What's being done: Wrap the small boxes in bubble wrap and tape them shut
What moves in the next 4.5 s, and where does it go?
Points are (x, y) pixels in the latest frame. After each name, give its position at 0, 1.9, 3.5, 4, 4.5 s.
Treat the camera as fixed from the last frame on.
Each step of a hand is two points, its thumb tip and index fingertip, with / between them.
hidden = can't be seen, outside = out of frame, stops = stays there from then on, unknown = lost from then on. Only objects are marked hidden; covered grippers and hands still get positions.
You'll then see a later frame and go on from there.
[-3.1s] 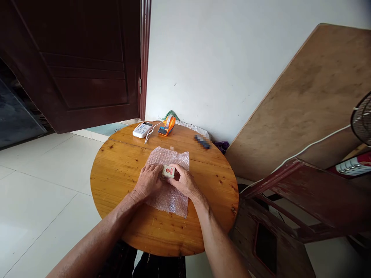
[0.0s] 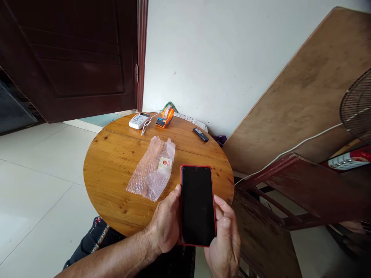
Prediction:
pink bubble wrap sheet: (152, 170) (152, 170) (154, 169) (163, 173) (164, 173)
smartphone in red case: (197, 205) (252, 234) (249, 225) stops
left hand: (181, 183)/(198, 185) (151, 184)/(145, 168) unknown
right hand: (225, 215)/(212, 197) (269, 242)/(263, 237) (166, 180)/(170, 192) (170, 173)/(170, 157) (170, 171)/(168, 162)

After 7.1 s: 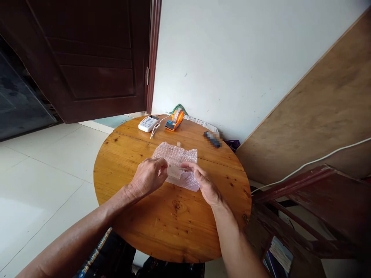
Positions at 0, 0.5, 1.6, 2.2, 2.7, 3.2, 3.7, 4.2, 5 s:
left hand: (162, 169)/(165, 171) (168, 169)/(169, 164) (170, 169)/(170, 168) (150, 165)/(147, 159) (155, 168)/(154, 167) (167, 175)/(173, 176) (173, 173)/(175, 174) (175, 174)/(176, 174) (173, 172)/(175, 164)
right hand: (192, 170)/(181, 165) (183, 171)/(185, 175) (178, 176)/(175, 173) (167, 179)/(166, 170) (166, 176)/(166, 171) (179, 176)/(176, 167) (191, 173)/(197, 166) (181, 166)/(188, 157) (177, 179)/(173, 158)

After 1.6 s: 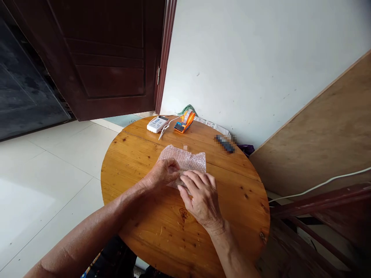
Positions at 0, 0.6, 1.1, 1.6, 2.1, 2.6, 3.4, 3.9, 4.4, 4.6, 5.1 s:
small cream box with red logo: (179, 178) (179, 177) (179, 176) (185, 180) (187, 183) (186, 182) (182, 177) stops
pink bubble wrap sheet: (181, 167) (180, 167) (181, 166) (187, 166) (191, 173) (186, 171) (183, 167) stops
left hand: (178, 174)/(177, 173) (156, 168)/(154, 161) (161, 172)/(161, 171) (174, 181)/(180, 182) (181, 179)/(182, 180) (182, 180)/(184, 179) (180, 178)/(183, 169) (177, 181)/(188, 168) (178, 182)/(189, 175) (178, 182)/(191, 172) (177, 179)/(182, 172)
right hand: (186, 183)/(183, 179) (174, 185)/(173, 175) (173, 182)/(173, 176) (187, 183)/(185, 173) (200, 180)/(207, 172) (189, 172)/(197, 162) (185, 186)/(181, 163) (188, 168)/(183, 159) (188, 159)/(189, 158) (183, 158)/(185, 158) (186, 162)/(189, 163)

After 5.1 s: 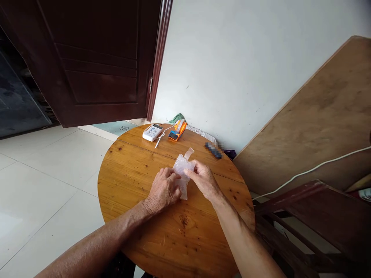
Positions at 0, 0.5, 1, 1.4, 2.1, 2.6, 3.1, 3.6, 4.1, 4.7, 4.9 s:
small cream box with red logo: (180, 182) (179, 186) (179, 196) (178, 191) (177, 191) (177, 191) (178, 190) (179, 189) (177, 188) (174, 185) (173, 182)
pink bubble wrap sheet: (181, 175) (181, 184) (179, 196) (180, 190) (177, 188) (177, 188) (179, 187) (179, 186) (176, 185) (174, 184) (173, 182)
left hand: (176, 186)/(180, 179) (179, 186)/(178, 178) (172, 196)/(177, 185) (175, 190)/(177, 184) (178, 190)/(175, 169) (179, 188)/(175, 169) (179, 189)/(177, 168) (179, 189)/(177, 168) (178, 185)/(176, 167) (176, 179)/(173, 166) (174, 186)/(174, 171)
right hand: (184, 170)/(187, 171) (186, 186)/(186, 187) (183, 200)/(180, 197) (185, 190)/(182, 189) (182, 179)/(178, 180) (181, 184)/(178, 178) (185, 175)/(180, 180) (182, 169)/(182, 174) (183, 172)/(180, 176) (181, 177)/(177, 177) (181, 177)/(177, 177)

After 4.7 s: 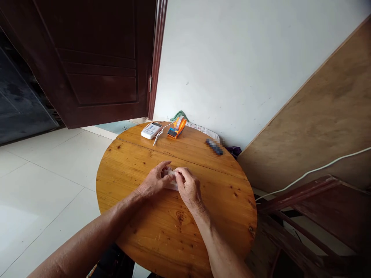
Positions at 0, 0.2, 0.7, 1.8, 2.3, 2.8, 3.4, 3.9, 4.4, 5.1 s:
left hand: (173, 176)/(171, 163) (171, 183)/(171, 168) (171, 182)/(171, 172) (176, 180)/(171, 173) (174, 179)/(172, 173) (175, 180)/(172, 173) (176, 181)/(173, 174) (173, 180)/(172, 174) (165, 171)/(164, 165) (159, 167)/(159, 163)
right hand: (178, 173)/(174, 174) (178, 173)/(174, 174) (179, 176)/(172, 177) (183, 177)/(177, 177) (181, 179)/(173, 178) (180, 179)/(175, 180) (177, 174)/(179, 161) (175, 171)/(178, 162) (189, 167)/(188, 162) (182, 178)/(180, 178)

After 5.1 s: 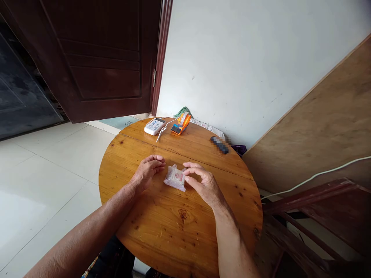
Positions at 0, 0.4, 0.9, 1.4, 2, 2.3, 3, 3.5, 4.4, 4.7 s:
pink bubble wrap sheet: (176, 178) (176, 178) (175, 178) (176, 178) (176, 178) (176, 179) (176, 179) (178, 179) (182, 176) (183, 176)
left hand: (162, 164)/(162, 160) (165, 167)/(166, 163) (166, 173)/(168, 165) (167, 174)/(170, 165) (172, 175)/(171, 165) (171, 175)/(171, 165) (175, 177)/(173, 166) (181, 184)/(177, 164) (183, 192)/(179, 159) (182, 183)/(181, 171)
right hand: (186, 176)/(183, 176) (183, 180)/(180, 178) (181, 181)/(177, 178) (181, 175)/(178, 177) (182, 173)/(180, 176) (182, 176)/(180, 177) (184, 171)/(182, 175) (192, 165)/(189, 167) (192, 144)/(190, 143) (196, 145)/(194, 147)

